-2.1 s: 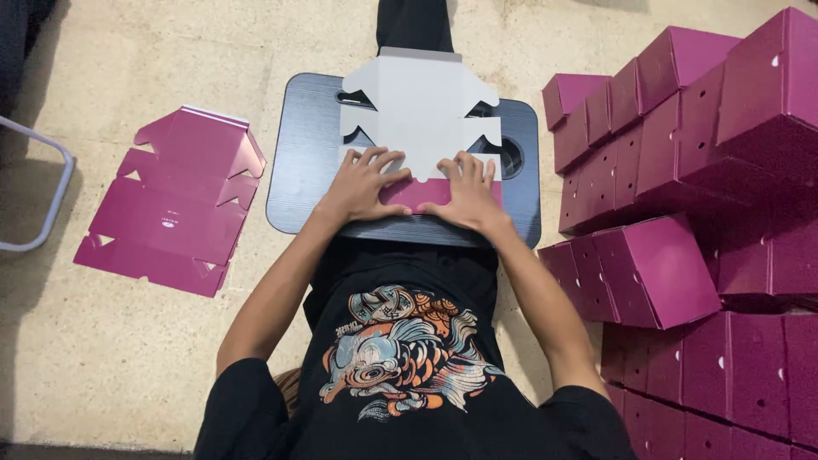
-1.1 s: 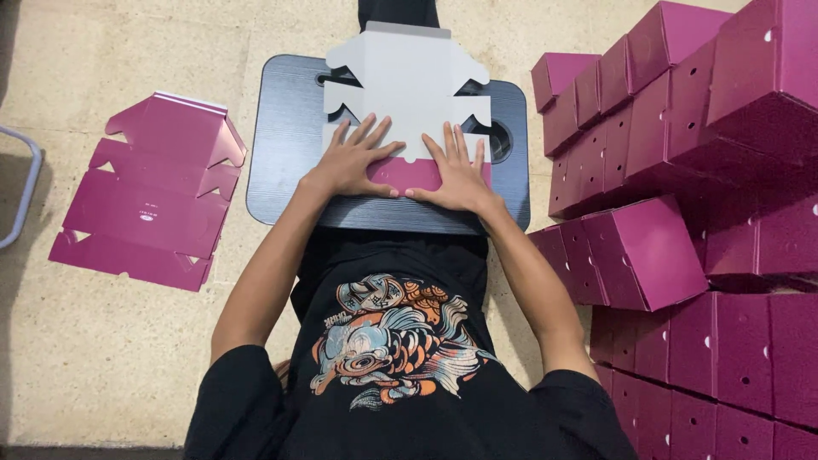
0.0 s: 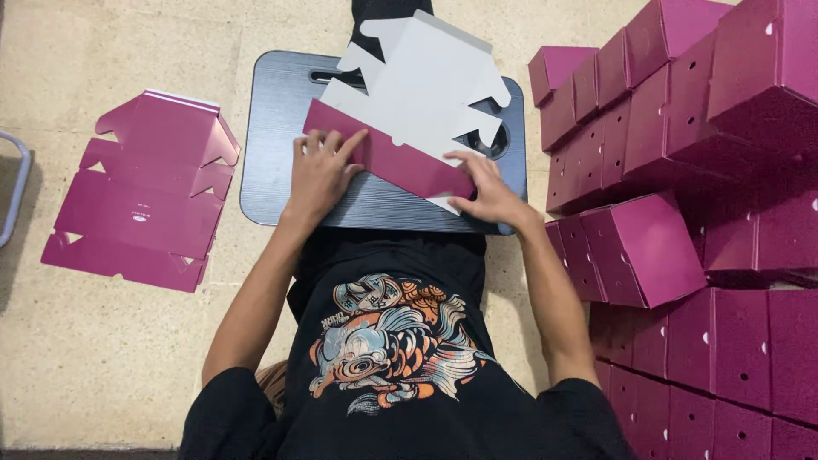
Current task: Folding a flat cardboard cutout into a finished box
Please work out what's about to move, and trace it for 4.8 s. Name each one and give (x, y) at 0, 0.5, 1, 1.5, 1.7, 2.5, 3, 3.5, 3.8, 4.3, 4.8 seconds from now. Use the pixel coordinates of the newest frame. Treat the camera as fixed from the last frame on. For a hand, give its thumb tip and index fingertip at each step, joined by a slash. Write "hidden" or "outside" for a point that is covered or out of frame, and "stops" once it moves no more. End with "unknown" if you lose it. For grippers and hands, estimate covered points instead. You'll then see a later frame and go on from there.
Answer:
magenta and white cardboard box cutout: (409, 112) (421, 141) (422, 139) (432, 143) (424, 140) (417, 138) stops
left hand: (360, 168)/(366, 130) (334, 168)/(322, 120) (356, 208)/(357, 169) (344, 225)/(347, 186) (340, 217)/(342, 184) (333, 153)/(321, 146) (329, 168)/(321, 153) (329, 174)/(322, 155) (328, 175)/(317, 140) (329, 178)/(271, 113) (329, 176)/(273, 115)
right hand: (451, 207)/(447, 157) (387, 234)/(380, 187) (390, 191)/(404, 153) (392, 188)/(406, 146) (386, 190)/(383, 141) (362, 171)/(364, 144) (363, 169)/(364, 148) (330, 174)/(364, 150) stops

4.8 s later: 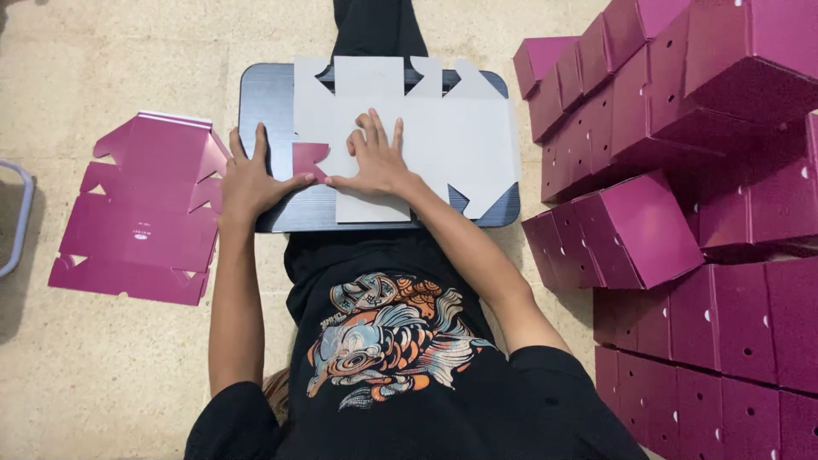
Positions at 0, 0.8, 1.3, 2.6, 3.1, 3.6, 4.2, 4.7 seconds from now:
left hand: (318, 180)/(259, 125) (316, 184)/(269, 128) (317, 179)/(271, 121) (316, 188)/(272, 125) (307, 195)/(279, 134) (288, 202)/(276, 131) (266, 108)/(260, 92) (319, 58)/(309, 55)
right hand: (323, 183)/(354, 154) (322, 185)/(355, 158) (321, 182)/(351, 150) (314, 188)/(343, 152) (316, 191)/(328, 131) (322, 194)/(333, 135) (342, 166)/(358, 133) (335, 176)/(357, 135)

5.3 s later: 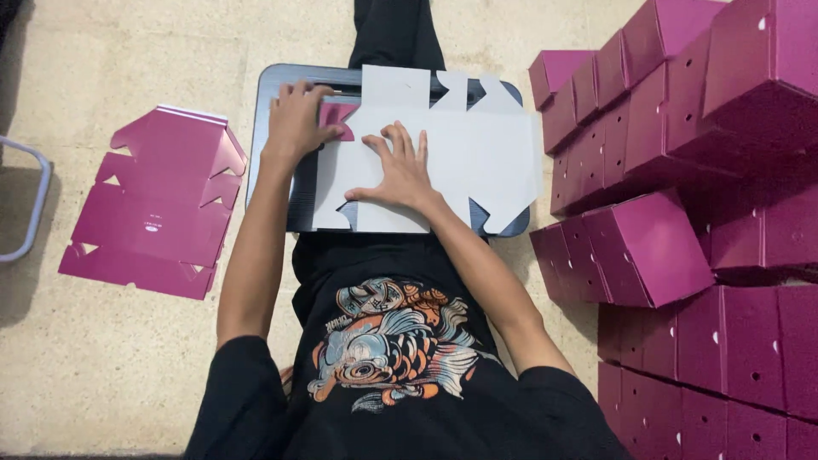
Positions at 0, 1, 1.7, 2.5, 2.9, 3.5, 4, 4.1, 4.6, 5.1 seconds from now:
left hand: (344, 131)/(331, 91) (343, 119)/(323, 111) (346, 124)/(282, 83) (345, 132)/(343, 106) (345, 132)/(343, 108) (343, 132)/(341, 107) (350, 136)/(343, 108) (348, 136)/(343, 108) (324, 130)/(333, 111) (345, 80)/(320, 60)
right hand: (345, 198)/(364, 140) (347, 143)/(348, 126) (355, 144)/(349, 113) (360, 143)/(357, 105) (352, 144)/(349, 113) (354, 139)/(351, 114) (364, 140)/(355, 113) (364, 138)/(355, 112) (467, 216)/(470, 185) (450, 235)/(460, 184)

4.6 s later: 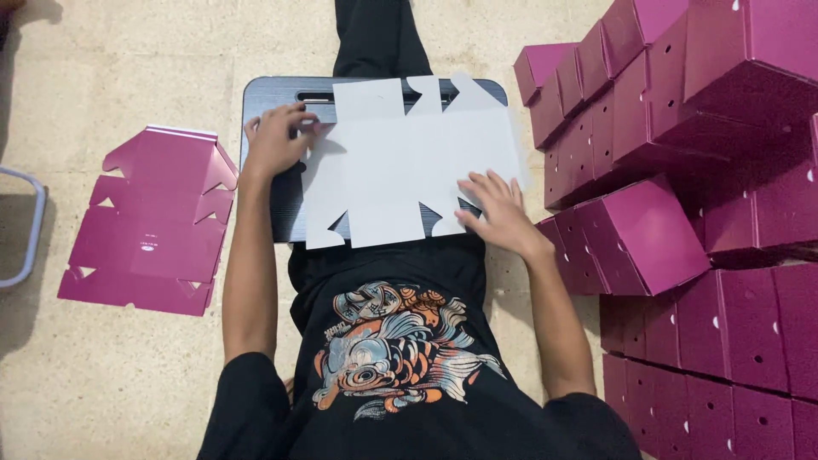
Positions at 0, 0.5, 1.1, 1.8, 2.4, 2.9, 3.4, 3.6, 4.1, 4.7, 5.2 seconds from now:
magenta and white cardboard box cutout: (412, 160) (406, 153) (403, 152) (399, 149) (415, 130) (413, 124) (413, 126) (412, 124) (411, 125) (394, 124) (400, 111)
left hand: (310, 139)/(317, 120) (326, 88)/(300, 70) (354, 151)/(340, 106) (368, 185)/(356, 128) (385, 161)/(375, 161) (380, 159)/(374, 126) (385, 174)/(370, 126) (388, 173)/(377, 130) (392, 175)/(375, 131) (399, 191)/(385, 143) (342, 200)/(333, 145)
right hand: (457, 216)/(458, 185) (441, 236)/(448, 185) (456, 207)/(448, 185) (443, 233)/(444, 193) (444, 187)/(443, 162) (435, 168)/(437, 136) (434, 164)/(422, 139) (437, 165)/(422, 142) (429, 166)/(413, 147) (393, 177)/(379, 164) (434, 133)/(408, 108)

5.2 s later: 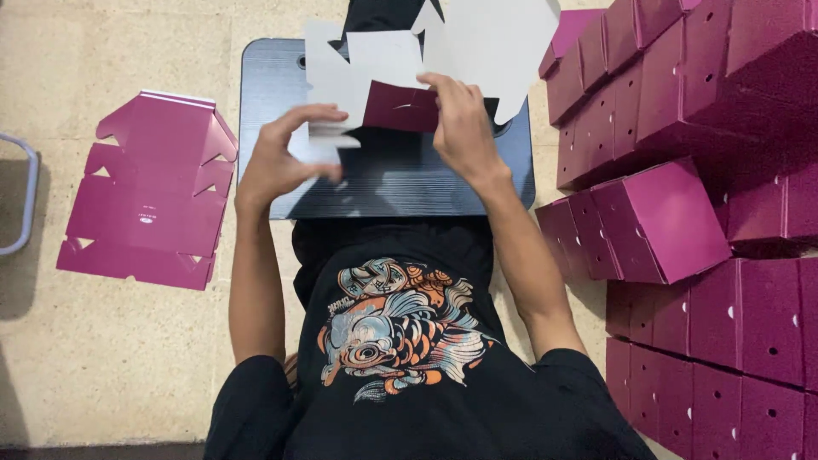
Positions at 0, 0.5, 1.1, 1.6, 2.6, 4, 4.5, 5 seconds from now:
magenta and white cardboard box cutout: (412, 83) (410, 78) (403, 78) (397, 80) (393, 126) (377, 119) (370, 125) (365, 131)
left hand: (348, 179)/(339, 118) (366, 114)/(361, 79) (380, 116)/(375, 91) (385, 135)/(388, 100) (431, 155)/(437, 130) (392, 122)/(388, 95) (382, 156)/(382, 133) (348, 168)/(360, 149)
right hand: (447, 108)/(420, 79) (444, 112)/(413, 92) (421, 124)/(398, 106) (418, 126)/(392, 113) (444, 168)/(426, 149) (456, 122)/(439, 103) (422, 86)/(409, 80) (404, 222)/(400, 219)

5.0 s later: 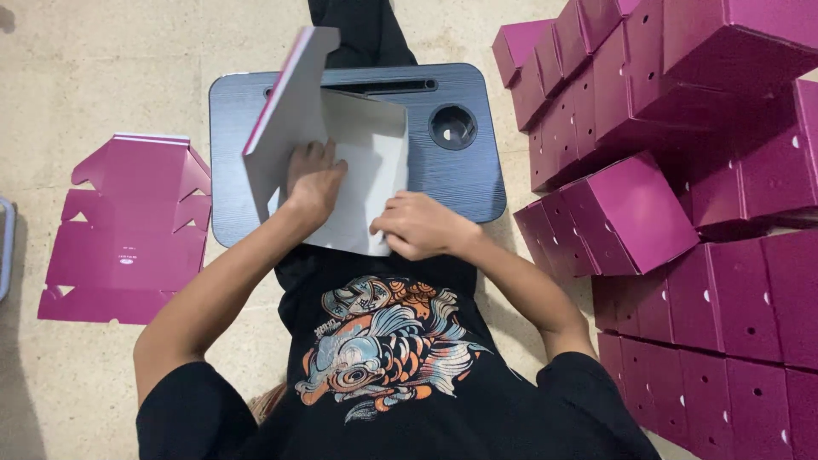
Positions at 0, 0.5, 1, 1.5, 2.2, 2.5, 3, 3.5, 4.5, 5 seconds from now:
magenta and white cardboard box cutout: (339, 153) (340, 152) (335, 130) (345, 130) (361, 99) (353, 99) (338, 97) (340, 94) (335, 96) (342, 98)
left hand: (326, 190)/(337, 170) (338, 233)/(342, 175) (362, 193)/(364, 178) (345, 176)/(352, 174) (360, 122)/(356, 125) (363, 112)/(353, 115) (346, 125)/(340, 135) (343, 128)/(330, 144) (350, 140)/(353, 136) (329, 164)/(325, 134)
right hand: (384, 238)/(380, 235) (391, 239)/(384, 199) (391, 178)/(387, 166) (440, 197)/(418, 194) (412, 102)/(423, 65) (403, 107)/(409, 72) (388, 140)/(375, 116) (400, 108)/(403, 79) (389, 124)/(364, 107) (400, 122)/(372, 108)

